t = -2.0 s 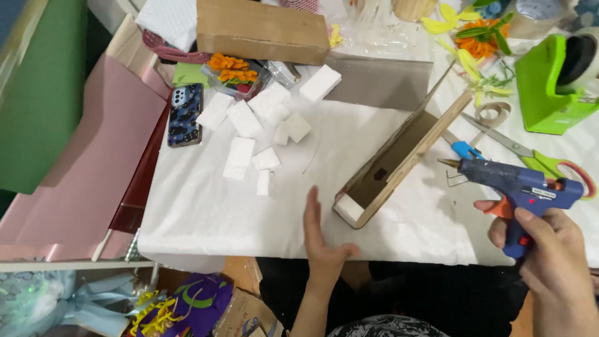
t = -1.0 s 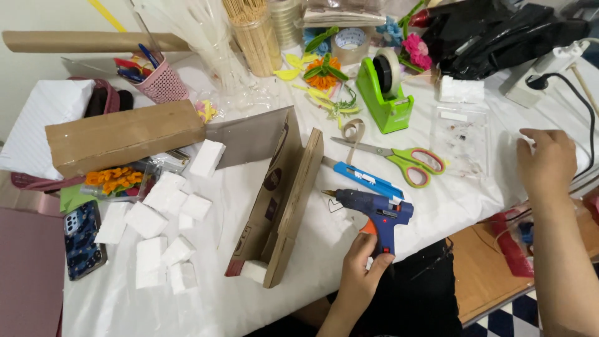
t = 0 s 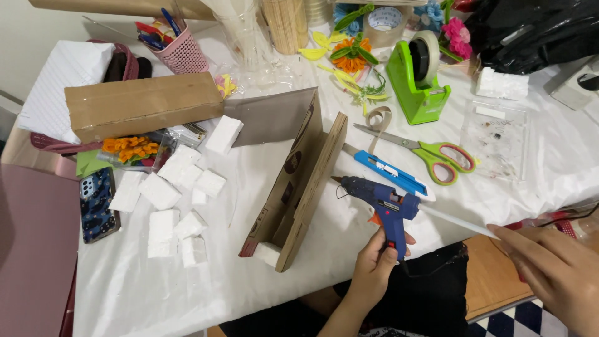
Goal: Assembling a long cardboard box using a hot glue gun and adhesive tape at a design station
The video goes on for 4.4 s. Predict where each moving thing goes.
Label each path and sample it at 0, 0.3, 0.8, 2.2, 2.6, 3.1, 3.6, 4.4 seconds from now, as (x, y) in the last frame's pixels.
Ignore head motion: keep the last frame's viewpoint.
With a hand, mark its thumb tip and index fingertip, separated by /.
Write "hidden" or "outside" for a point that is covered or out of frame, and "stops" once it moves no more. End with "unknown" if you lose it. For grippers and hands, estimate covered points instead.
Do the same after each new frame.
blue hot glue gun: (385, 201) (385, 203) (397, 221) (388, 217) (389, 213) (395, 215) (379, 213) (381, 199)
translucent glue stick: (456, 221) (457, 222) (475, 235) (471, 212) (454, 201) (433, 179) (420, 178) (420, 168)
left hand: (398, 244)/(410, 237) (400, 248)/(410, 240) (417, 268)/(411, 253) (415, 264)/(416, 246) (404, 274)/(380, 243) (290, 277)/(230, 252) (298, 263)/(258, 238) (296, 264)/(260, 237)
right hand: (508, 250)/(497, 221) (511, 249)/(499, 222) (499, 242)/(492, 231) (411, 246)/(403, 219) (407, 241)/(399, 236) (398, 239)/(395, 229) (381, 241)/(388, 223) (380, 223)/(388, 208)

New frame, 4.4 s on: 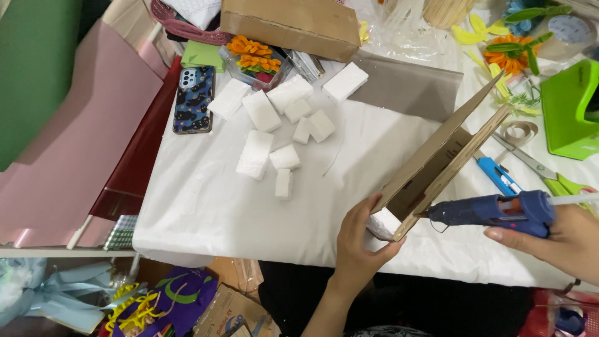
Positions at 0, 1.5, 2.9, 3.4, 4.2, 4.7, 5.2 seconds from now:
blue hot glue gun: (499, 213) (567, 141) (582, 123) (575, 126) (592, 107) (577, 99) (571, 107)
translucent glue stick: (575, 198) outside outside outside outside outside outside
left hand: (402, 239)/(375, 197) (394, 239)/(368, 197) outside outside outside (380, 200)/(367, 145) (404, 244)/(344, 184)
right hand: (490, 236)/(499, 224) (550, 162)/(564, 159) (568, 148)/(581, 146) (561, 146)/(589, 152) (571, 128)/(584, 113) (567, 121)/outside (558, 127)/(597, 135)

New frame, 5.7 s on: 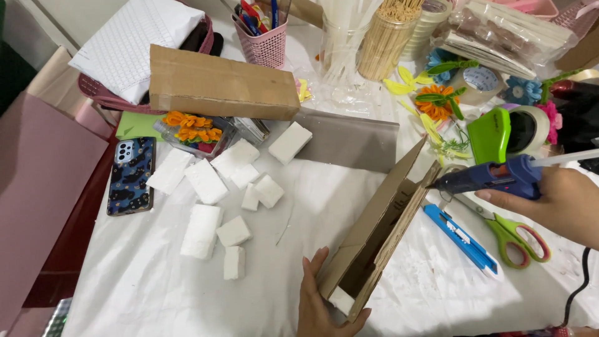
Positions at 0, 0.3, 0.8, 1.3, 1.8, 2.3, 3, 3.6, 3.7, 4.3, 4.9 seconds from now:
blue hot glue gun: (496, 178) (495, 171) (503, 179) (493, 183) (496, 187) (496, 220) (506, 218) (480, 170) (479, 172) (469, 205) (448, 247)
long folded cardboard box: (382, 232) (380, 233) (379, 235) (379, 234) (375, 286) (375, 286) (375, 286) (375, 286) (375, 286) (373, 254) (372, 252)
translucent glue stick: (567, 158) (567, 154) (571, 163) (563, 169) (563, 166) (595, 187) (595, 167) (551, 143) (547, 145) (543, 183) (521, 222)
left hand: (367, 309)/(302, 259) (366, 307)/(303, 260) (364, 310)/(301, 262) (359, 308)/(305, 261) (284, 278)/(237, 250) outside (594, 201)/outside outside/(279, 255) outside/(281, 263) (368, 321)/(307, 265) (361, 317)/(305, 269)
right hand: (488, 201)/(501, 185) (487, 195)/(504, 179) (494, 202)/(515, 191) (485, 207)/(499, 198) (490, 213)/(505, 197) (494, 248)/(493, 225) (486, 243)/(493, 225) (473, 194)/(489, 188) (472, 197)/(486, 187) (462, 231)/(481, 215) (442, 278)/(452, 251)

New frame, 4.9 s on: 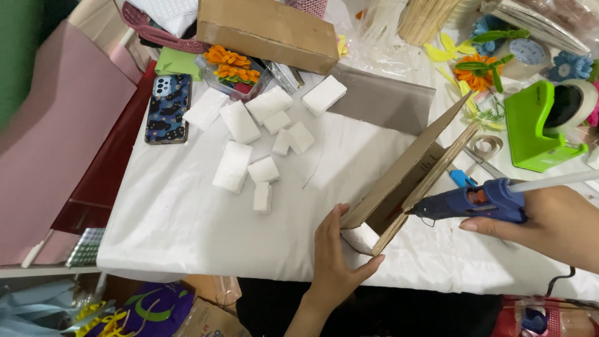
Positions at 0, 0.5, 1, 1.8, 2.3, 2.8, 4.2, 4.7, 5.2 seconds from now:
blue hot glue gun: (475, 203) (454, 224) (453, 218) (459, 220) (476, 219) (439, 207) (462, 228) (532, 167) (549, 130)
long folded cardboard box: (412, 183) (408, 184) (407, 184) (398, 195) (398, 195) (398, 195) (413, 179) stops
translucent glue stick: (559, 181) (536, 199) (530, 202) (524, 192) (515, 185) (506, 178) (522, 212) (575, 167) outside
left hand: (381, 258)/(334, 206) (373, 257)/(333, 211) (369, 255)/(340, 211) (354, 243)/(323, 183) (556, 184)/(546, 170) (334, 263)/(336, 179) (374, 257)/(341, 202) (379, 256)/(338, 199) (376, 248)/(343, 195)
right hand: (466, 230)/(479, 209) (446, 253)/(458, 227) (445, 241)/(456, 220) (458, 248)/(466, 225) (448, 239)/(440, 214) (435, 236)/(443, 213) (453, 255)/(469, 231) (529, 187)/(522, 187) (554, 131)/(543, 161)

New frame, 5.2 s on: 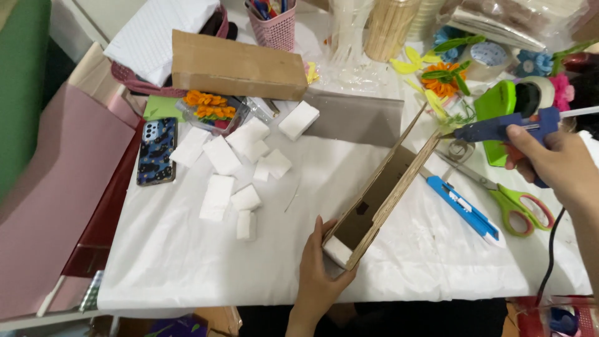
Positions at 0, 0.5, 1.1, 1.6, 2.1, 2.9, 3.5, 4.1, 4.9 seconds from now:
blue hot glue gun: (510, 128) (506, 122) outside outside hidden hidden hidden hidden hidden
long folded cardboard box: (382, 192) (382, 193) (347, 198) (372, 224) (391, 226) (375, 234) (375, 229) (383, 232) (393, 229)
left hand: (357, 263)/(318, 214) (353, 263)/(317, 217) (325, 265)/(297, 229) (321, 275)/(302, 227) (325, 277)/(302, 217) (324, 284)/(312, 239) (328, 284)/(314, 239) (336, 279)/(325, 253) (338, 269)/(339, 247)
right hand: (514, 129)/(511, 158) (500, 131)/(513, 140) outside outside (480, 250)/(480, 216) (365, 280)/(321, 251) (358, 282)/(321, 258) (361, 278)/(340, 237) (461, 217)/(483, 186)

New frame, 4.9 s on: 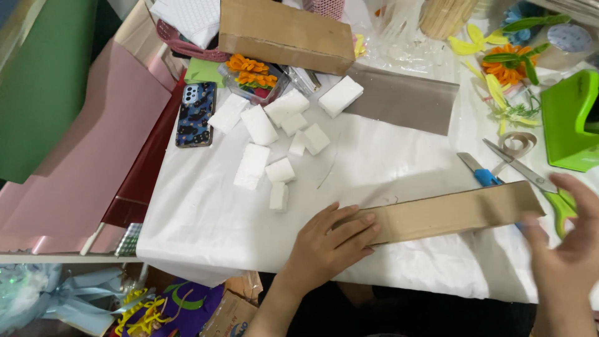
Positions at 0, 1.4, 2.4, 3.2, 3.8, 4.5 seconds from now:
long folded cardboard box: (442, 214) (423, 225) (415, 224) (412, 225) (406, 232) (407, 237)
left hand: (374, 248)/(379, 226) (456, 267)/(475, 222) (469, 262)/(496, 225) (475, 281)/(517, 243) (470, 301)/(480, 237) (446, 299)/(438, 232)
right hand: (521, 210)/(556, 179) (496, 243)/(495, 228) (486, 253)/(485, 241) (492, 264)/(486, 241) (498, 295)/(471, 256) (468, 319)/(442, 268)

